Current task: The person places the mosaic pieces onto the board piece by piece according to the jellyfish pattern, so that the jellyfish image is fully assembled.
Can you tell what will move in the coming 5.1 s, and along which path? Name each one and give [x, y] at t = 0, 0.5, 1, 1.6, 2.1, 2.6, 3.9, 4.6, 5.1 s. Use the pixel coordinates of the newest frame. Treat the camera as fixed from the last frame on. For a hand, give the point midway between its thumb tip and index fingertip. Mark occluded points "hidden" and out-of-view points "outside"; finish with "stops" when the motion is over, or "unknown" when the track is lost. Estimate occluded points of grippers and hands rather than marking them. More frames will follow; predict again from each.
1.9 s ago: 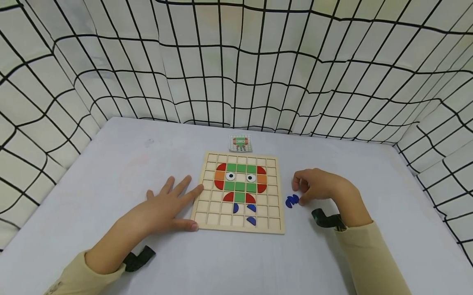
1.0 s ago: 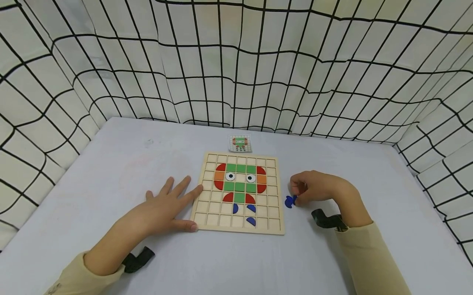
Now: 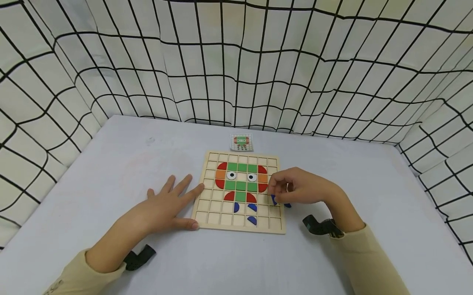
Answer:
blue semicircle mosaic piece: [273, 199] [254, 200] [241, 212] [237, 218] stops
right hand: [264, 196] [245, 201] [232, 211] [228, 217] [234, 219] [236, 218] [278, 198] [278, 195] [279, 194]

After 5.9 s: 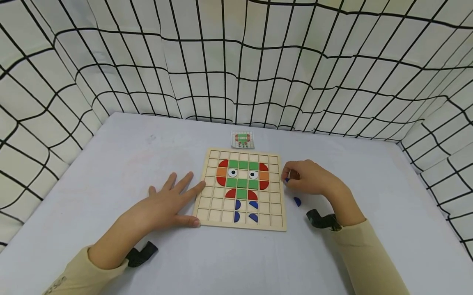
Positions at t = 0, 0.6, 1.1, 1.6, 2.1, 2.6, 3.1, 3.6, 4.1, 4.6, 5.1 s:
blue semicircle mosaic piece: [287, 180] [270, 183] [238, 199] [226, 202] stops
blue semicircle mosaic piece: [298, 201] [298, 201] [298, 201] [298, 201] [298, 201] [298, 201] [296, 200] [294, 199] [292, 200] [275, 191] [233, 213]
right hand: [277, 181] [260, 183] [230, 198] [217, 203] [223, 197] [275, 193] [289, 198] [287, 199] [286, 199] [268, 191] [227, 211]

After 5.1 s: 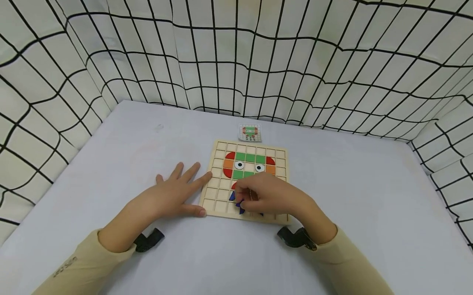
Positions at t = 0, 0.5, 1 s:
blue semicircle mosaic piece: [239, 204] [228, 213] hidden
right hand: [233, 202] [221, 207] unknown

